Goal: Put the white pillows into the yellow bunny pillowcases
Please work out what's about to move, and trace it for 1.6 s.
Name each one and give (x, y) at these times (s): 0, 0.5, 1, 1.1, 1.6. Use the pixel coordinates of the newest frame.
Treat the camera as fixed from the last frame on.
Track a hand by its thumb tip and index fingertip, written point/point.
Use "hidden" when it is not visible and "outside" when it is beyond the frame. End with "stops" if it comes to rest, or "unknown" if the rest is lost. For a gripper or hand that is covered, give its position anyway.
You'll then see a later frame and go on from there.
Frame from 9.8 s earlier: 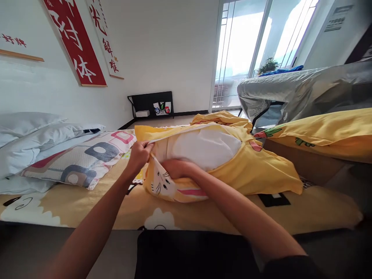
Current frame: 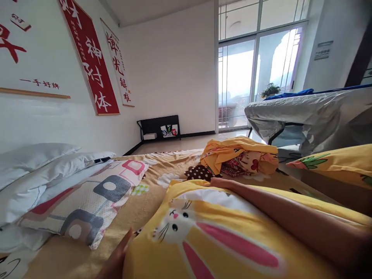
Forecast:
yellow bunny pillowcase: (224, 236) outside (188, 161) (195, 152) (197, 160)
white pillow: (218, 201) (185, 116) (191, 199) (196, 193) (205, 208)
left hand: (141, 241)/(162, 248) (106, 114)/(98, 114) (147, 130)/(134, 137) (145, 127)/(130, 136) (131, 163)/(129, 162)

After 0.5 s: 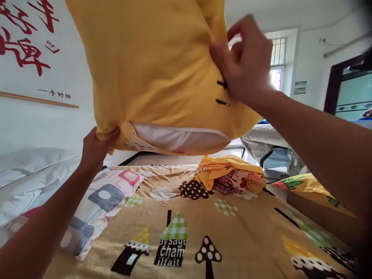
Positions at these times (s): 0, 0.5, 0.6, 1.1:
yellow bunny pillowcase: (163, 74) (178, 172) (183, 164) (185, 171)
white pillow: (177, 138) (179, 202) (183, 196) (189, 208)
left hand: (120, 132)/(112, 130) (149, 145)/(138, 150) (149, 143)/(136, 149) (135, 170)/(132, 169)
right hand: (209, 48)/(216, 48) (212, 142)/(209, 137) (218, 138)/(211, 129) (223, 127)/(233, 129)

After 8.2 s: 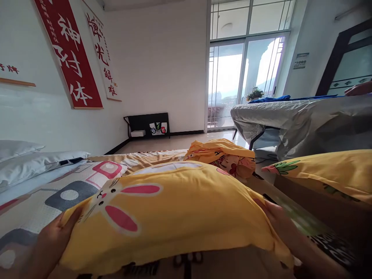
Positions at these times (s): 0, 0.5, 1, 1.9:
yellow bunny pillowcase: (171, 213) (175, 219) (182, 231) (170, 219)
white pillow: (174, 168) (174, 177) (172, 196) (172, 196)

